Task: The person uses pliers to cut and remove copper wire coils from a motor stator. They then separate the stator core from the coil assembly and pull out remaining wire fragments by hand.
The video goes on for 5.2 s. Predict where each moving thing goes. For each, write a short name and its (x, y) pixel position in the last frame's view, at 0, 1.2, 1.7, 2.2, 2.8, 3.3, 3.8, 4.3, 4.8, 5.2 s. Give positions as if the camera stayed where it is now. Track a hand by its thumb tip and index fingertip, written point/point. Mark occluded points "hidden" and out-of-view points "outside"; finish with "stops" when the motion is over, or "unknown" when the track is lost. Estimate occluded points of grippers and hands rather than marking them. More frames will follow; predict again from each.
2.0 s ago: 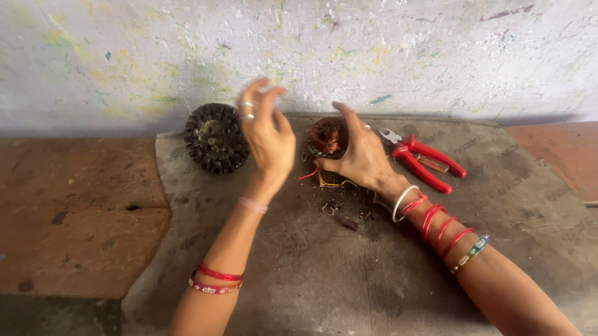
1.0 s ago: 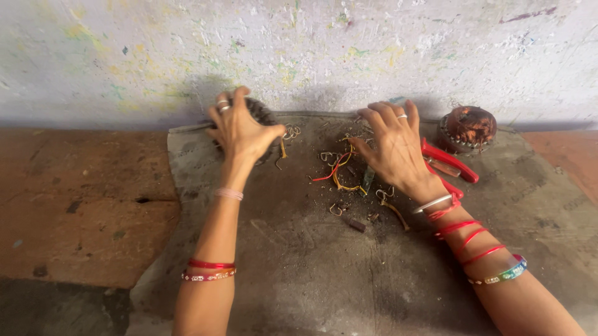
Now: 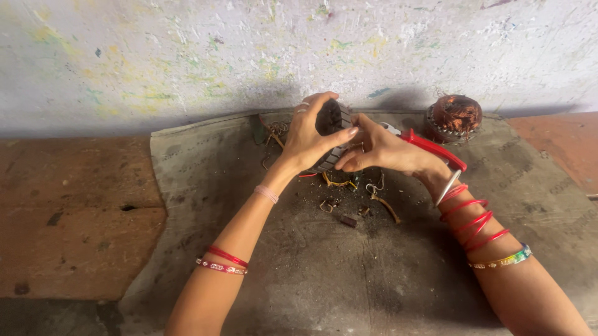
left hand: (352, 136)/(337, 102) (335, 180)/(335, 100) (350, 156)/(321, 97) (352, 157)/(320, 98) (351, 159)/(321, 96) (350, 158)/(323, 100) (347, 153)/(322, 99) (308, 111)/(313, 89) (276, 95)/(293, 94) (325, 122)/(302, 85)
right hand: (349, 164)/(342, 130) (380, 109)/(384, 114) (405, 79)/(407, 88) (364, 125)/(357, 119) (360, 141)/(355, 134) (367, 123)/(365, 120) (424, 84)/(409, 77) (431, 96)/(434, 92) (409, 103)/(401, 103) (427, 107)/(409, 99)

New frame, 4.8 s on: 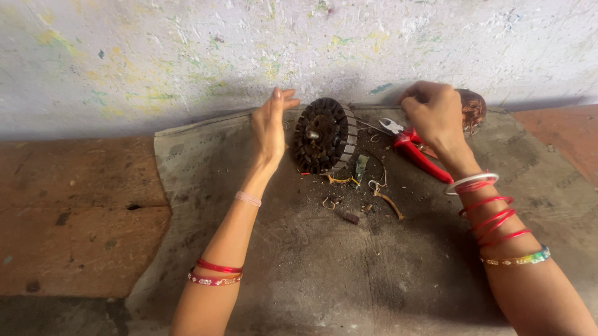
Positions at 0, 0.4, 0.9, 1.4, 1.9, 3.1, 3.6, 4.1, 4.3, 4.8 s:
dark slotted stator core with shaft: (324, 136) (324, 136) (328, 128) (279, 119) (268, 121) (316, 133) (305, 133) (322, 136) (351, 149) (343, 136)
left hand: (274, 94)/(292, 92) (325, 120)/(301, 83) (343, 163)/(330, 92) (283, 125)/(269, 78) (254, 110)/(263, 106) (323, 149)/(329, 98) (305, 130)/(310, 92) (332, 155)/(335, 100) (358, 179)/(363, 117) (356, 156)/(337, 105)
right hand: (411, 99)/(402, 99) (429, 102)/(411, 94) (411, 107)/(393, 100) (417, 99)/(398, 80) (397, 109)/(384, 98) (327, 150)/(332, 137) (357, 134)/(355, 138) (356, 119)/(351, 126) (392, 87)/(381, 96) (454, 69)/(430, 70)

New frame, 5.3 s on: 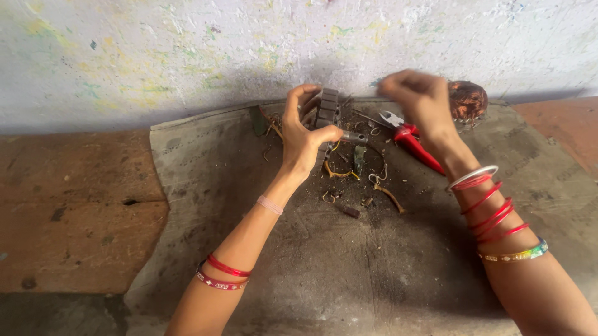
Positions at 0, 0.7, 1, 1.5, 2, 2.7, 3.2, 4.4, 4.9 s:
dark slotted stator core with shaft: (324, 124) (290, 120) (288, 122) (286, 125) (287, 123) (289, 125) (306, 127) (336, 145) (336, 145)
left hand: (339, 132)/(319, 90) (277, 111)/(278, 83) (274, 111)/(273, 84) (278, 112)/(269, 84) (257, 108)/(262, 89) (288, 121)/(287, 86) (317, 131)/(316, 93) (364, 121)/(345, 81) (343, 109)/(341, 96)
right hand: (388, 84)/(383, 85) (458, 68)/(458, 51) (411, 101)/(417, 62) (333, 155)/(327, 137) (345, 141)/(342, 142) (352, 133)/(345, 103) (364, 117)/(349, 110) (391, 93)/(397, 75) (369, 112)/(401, 72)

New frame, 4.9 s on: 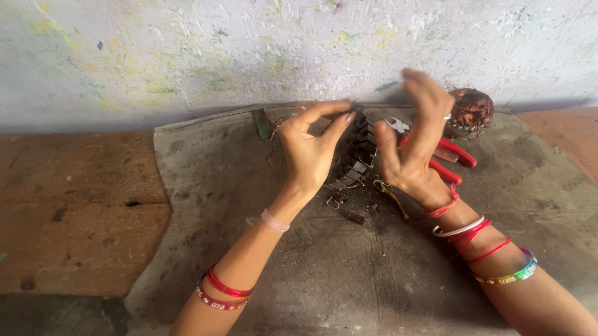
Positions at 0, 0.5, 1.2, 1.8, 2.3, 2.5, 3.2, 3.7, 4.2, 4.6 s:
small dark scrap fragment: hidden (355, 107) (348, 107) (357, 111) (363, 120) (365, 124) (361, 126) (355, 120) (360, 117) (360, 108)
left hand: (350, 115)/(349, 102) (345, 114)/(344, 105) (338, 109)/(338, 104) (350, 117)/(346, 112) (359, 147)/(360, 141) (354, 129)/(352, 125) (348, 131)/(348, 126) (344, 127)/(343, 122) (350, 120)/(349, 116) (365, 117)/(366, 113)
right hand: (378, 120)/(412, 80) (357, 117)/(366, 85) (356, 123)/(358, 119) (360, 127)/(355, 126) (388, 107)/(388, 125) (374, 107)/(371, 115) (372, 110)/(371, 124) (363, 114)/(363, 118) (365, 116)/(368, 118) (389, 85)/(386, 91)

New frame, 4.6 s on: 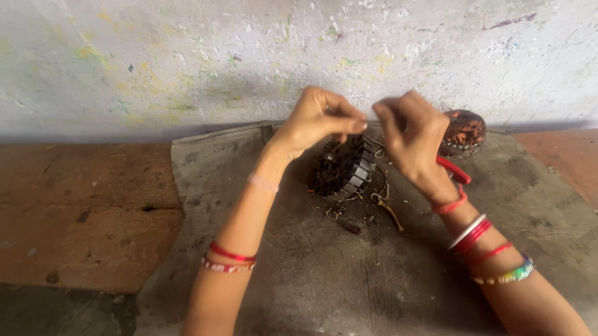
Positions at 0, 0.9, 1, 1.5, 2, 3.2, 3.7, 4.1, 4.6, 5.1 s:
small dark scrap fragment: (357, 118) (356, 100) (351, 95) (352, 99) (359, 111) (344, 100) (346, 101) (360, 114) (350, 111) (349, 105)
left hand: (361, 126)/(362, 123) (346, 104)/(344, 101) (339, 97)/(337, 95) (341, 103)/(339, 100) (347, 113)/(346, 109) (335, 99)/(335, 95) (337, 97)/(337, 95) (352, 122)/(353, 117) (340, 111)/(344, 110) (341, 101)/(338, 95)
right hand: (382, 99)/(380, 104) (362, 117)/(366, 116) (357, 125)/(363, 121) (357, 110)/(360, 114) (372, 100)/(370, 102) (352, 121)/(355, 119) (349, 123)/(353, 119) (365, 108)/(368, 110) (353, 114)/(355, 114) (357, 114)/(360, 112)

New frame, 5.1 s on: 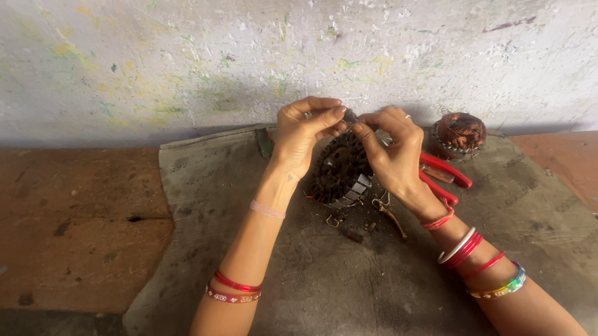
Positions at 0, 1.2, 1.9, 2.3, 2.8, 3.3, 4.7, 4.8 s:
dark slotted stator core with shaft: (342, 171) (342, 171) (342, 171) (342, 171) (342, 171) (342, 171) (355, 163) (356, 162)
small dark scrap fragment: (349, 116) (362, 110) (354, 119) (355, 123) (358, 129) (352, 121) hidden hidden
left hand: (341, 112)/(338, 106) (351, 114)/(351, 102) (349, 122)/(349, 121) (345, 148)/(341, 144) (350, 130)/(338, 126) (346, 121)/(342, 122) (363, 181)/(366, 134) (366, 177)/(364, 128)
right hand: (358, 125)/(361, 122) (366, 118)/(368, 107) (354, 137)/(359, 134) (357, 136)/(368, 138) (361, 117)/(357, 127) (359, 139)/(362, 132) (383, 152)/(380, 142) (379, 157)/(378, 149)

